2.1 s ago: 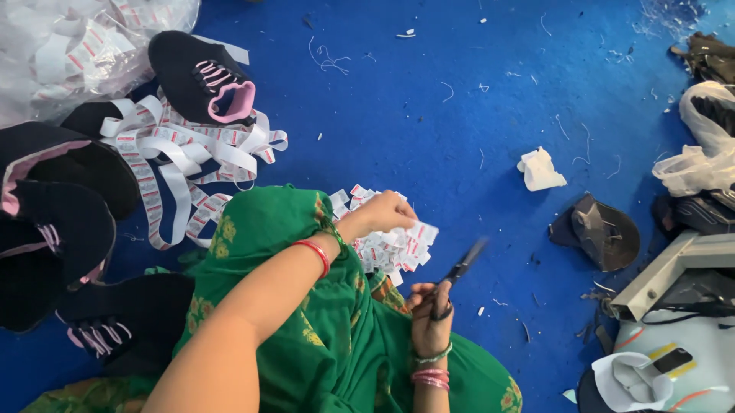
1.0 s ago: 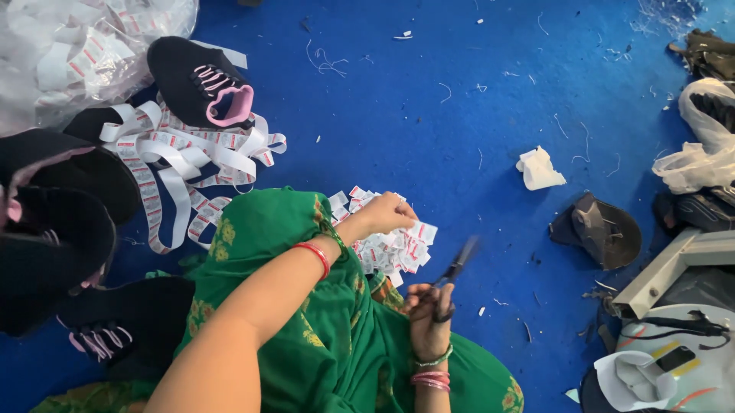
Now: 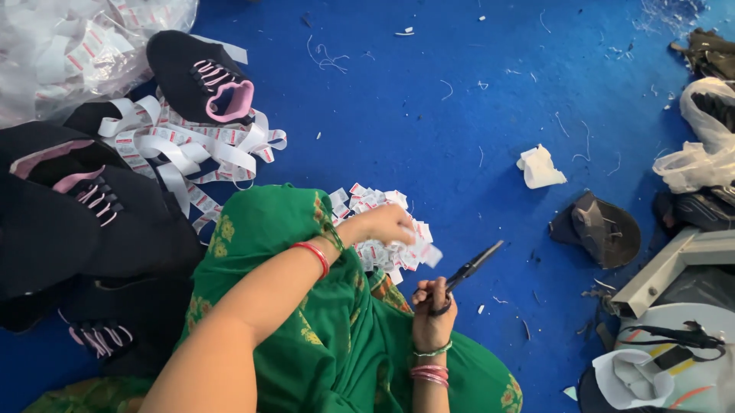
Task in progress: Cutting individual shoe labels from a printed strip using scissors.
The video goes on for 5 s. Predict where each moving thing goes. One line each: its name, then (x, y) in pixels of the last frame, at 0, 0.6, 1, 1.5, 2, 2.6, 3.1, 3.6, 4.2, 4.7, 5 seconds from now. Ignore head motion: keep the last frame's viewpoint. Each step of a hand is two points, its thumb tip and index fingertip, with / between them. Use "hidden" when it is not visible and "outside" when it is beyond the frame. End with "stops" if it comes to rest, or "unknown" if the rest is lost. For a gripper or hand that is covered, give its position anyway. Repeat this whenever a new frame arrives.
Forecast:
black scissors: (458, 276) (408, 266) (457, 274) (418, 271) (411, 269) (423, 274) (422, 269) (404, 262) (467, 280) (411, 266) (409, 263)
white printed label strip: (424, 250) (419, 229) (416, 272) (423, 225) (422, 234) (414, 266) (417, 219) (412, 225) (423, 257) (422, 219) (420, 224)
left hand: (412, 249)/(408, 248) (412, 224)/(412, 221) (406, 266)/(407, 263) (416, 220)/(414, 219) (414, 230)/(414, 226) (415, 259)/(416, 254) (408, 216)/(409, 218) (404, 225)/(406, 220) (405, 256)/(406, 255) (410, 211)/(411, 209) (409, 217)/(415, 214)
right hand: (445, 281)/(432, 284) (398, 288)/(386, 295) (435, 281)/(428, 287) (423, 302)/(386, 295) (405, 294)/(382, 298) (413, 288)/(396, 293) (425, 291)/(392, 295) (391, 291)/(382, 297) (447, 286)/(436, 289) (412, 286)/(382, 293) (403, 290)/(384, 293)

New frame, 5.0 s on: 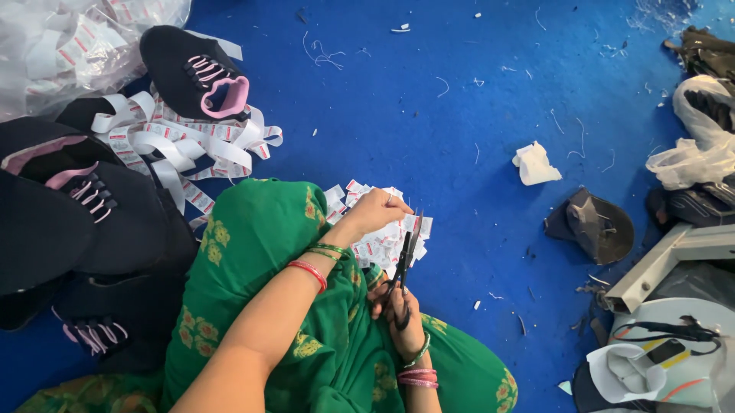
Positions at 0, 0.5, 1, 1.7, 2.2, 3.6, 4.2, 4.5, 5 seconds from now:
black scissors: (403, 262) (404, 264) (448, 267) (405, 266) (460, 268) (446, 277) (403, 268) (401, 268) (457, 278)
white printed label strip: (415, 223) (411, 224) (421, 222) (416, 226) (414, 256) (416, 231) (414, 231) (411, 231) (417, 255)
left hand: (404, 215)/(410, 213) (403, 218)/(410, 217) (412, 225)/(412, 226) (407, 220)/(408, 218) (406, 248)/(405, 245) (406, 231)/(409, 228) (406, 225)/(409, 222) (404, 225)/(408, 222) (405, 249)/(407, 246)
right hand: (397, 289)/(378, 292) (388, 289)/(383, 298) (448, 279)/(421, 281) (393, 291)/(385, 297) (441, 274)/(429, 277) (449, 289)/(420, 289) (398, 293)/(378, 295) (389, 294)/(378, 300) (441, 284)/(429, 287)

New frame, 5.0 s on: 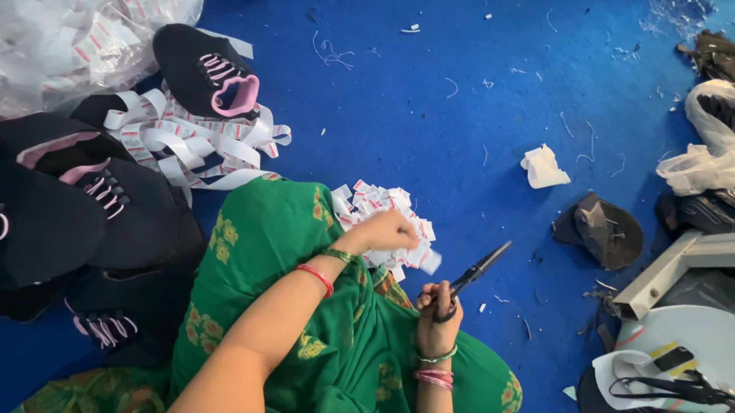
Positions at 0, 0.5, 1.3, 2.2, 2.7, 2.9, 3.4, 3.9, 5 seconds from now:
black scissors: (464, 280) (409, 271) (461, 283) (434, 271) (417, 273) (410, 277) (407, 274) (448, 281) (446, 281)
white printed label strip: (425, 256) (421, 231) (423, 240) (411, 273) (419, 226) (413, 218) (416, 230) (419, 233) (422, 230)
left hand: (413, 250)/(415, 247) (413, 225)/(414, 226) (414, 243)/(417, 237) (416, 263)/(418, 259) (412, 219)/(411, 218) (403, 210)/(401, 213) (410, 225)/(408, 224) (410, 229)/(412, 225) (412, 225)/(415, 222)
right hand: (448, 285)/(436, 288) (404, 295)/(385, 300) (458, 291)/(432, 291) (417, 286)/(404, 289) (421, 296)/(390, 300) (408, 296)/(383, 302) (392, 300)/(387, 309) (450, 292)/(418, 295) (454, 295)/(420, 296)

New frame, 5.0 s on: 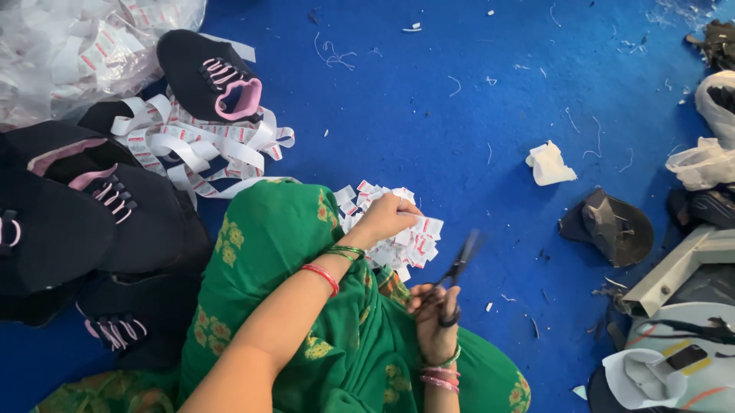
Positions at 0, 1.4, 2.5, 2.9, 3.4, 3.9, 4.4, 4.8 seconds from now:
black scissors: (450, 275) (424, 275) (477, 279) (414, 268) (412, 262) (474, 274) (422, 266) (419, 266)
white printed label strip: (426, 225) (420, 219) (427, 240) (427, 224) (427, 226) (432, 270) (434, 221) (434, 226)
left hand: (415, 220)/(419, 217) (413, 216)/(413, 213) (417, 237)/(415, 236) (420, 219)/(419, 215) (421, 222)/(421, 218) (419, 272)/(418, 272) (429, 214)/(427, 212) (428, 222)/(426, 218)
right hand: (459, 289)/(424, 290) (425, 293)/(394, 297) (460, 283)/(444, 283) (412, 285)/(389, 289) (400, 285)/(386, 291) (448, 277)/(445, 280) (422, 286)/(394, 289) (412, 287)/(395, 290)

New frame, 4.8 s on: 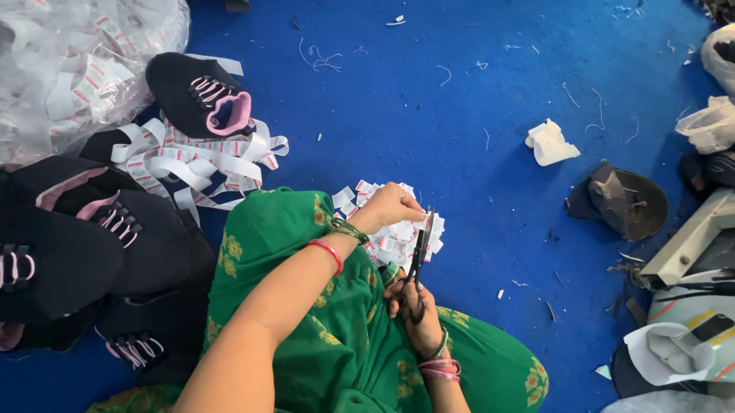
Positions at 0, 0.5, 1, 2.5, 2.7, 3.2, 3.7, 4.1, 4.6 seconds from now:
black scissors: (417, 263) (432, 263) (425, 268) (412, 260) (413, 260) (416, 260) (444, 269) (409, 267) (438, 260)
white printed label strip: (427, 221) (424, 246) (423, 215) (422, 220) (423, 222) (417, 222) (422, 223) (420, 225) (417, 260)
left hand: (421, 218)/(419, 214) (422, 237)/(421, 233) (412, 208)/(412, 207) (413, 216)/(418, 213) (413, 217)/(420, 214) (412, 220)/(414, 215) (413, 223)/(416, 218) (413, 220)/(413, 217) (418, 252)/(420, 250)
right hand: (412, 284)/(396, 289) (424, 275)/(408, 281) (432, 285)/(397, 291) (408, 281)/(389, 286) (407, 282)/(389, 286) (402, 284)/(396, 293) (450, 283)/(418, 288) (406, 286)/(388, 292) (425, 272)/(411, 278)

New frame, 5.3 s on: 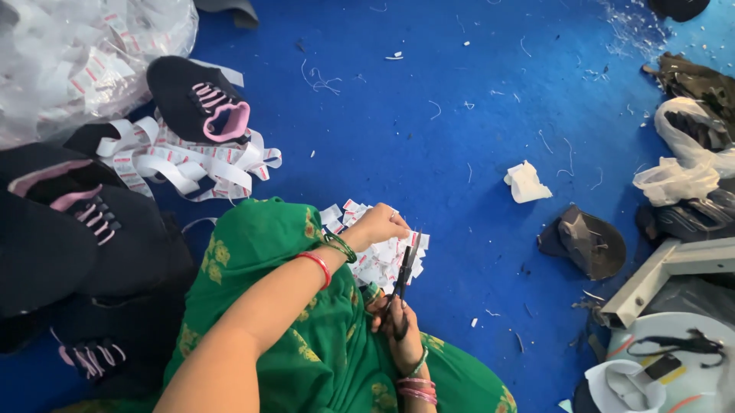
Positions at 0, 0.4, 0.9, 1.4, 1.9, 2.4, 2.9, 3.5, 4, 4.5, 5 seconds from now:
black scissors: (402, 279) (414, 277) (418, 284) (404, 279) (453, 284) (401, 283) (400, 283) (430, 290) (401, 281) (413, 279) (436, 283)
white printed label strip: (413, 239) (408, 251) (415, 236) (413, 242) (403, 265) (410, 244) (408, 245) (415, 233) (414, 243) (412, 244) (419, 239)
left hand: (406, 235)/(407, 232) (405, 250)/(406, 248) (406, 232)/(407, 230) (406, 238)/(408, 235) (399, 262)/(396, 263) (405, 238)/(405, 237) (405, 241)/(402, 239) (404, 232)/(407, 230) (404, 238)/(407, 235) (407, 240)/(408, 238) (411, 234)/(410, 236)
right hand: (396, 298)/(378, 304) (410, 298)/(388, 307) (423, 301)/(390, 306) (390, 304)/(381, 312) (434, 289)/(424, 291) (396, 305)/(379, 310) (389, 309)/(380, 320) (436, 303)/(401, 308) (393, 302)/(377, 307) (398, 298)/(390, 311) (441, 295)/(409, 299)

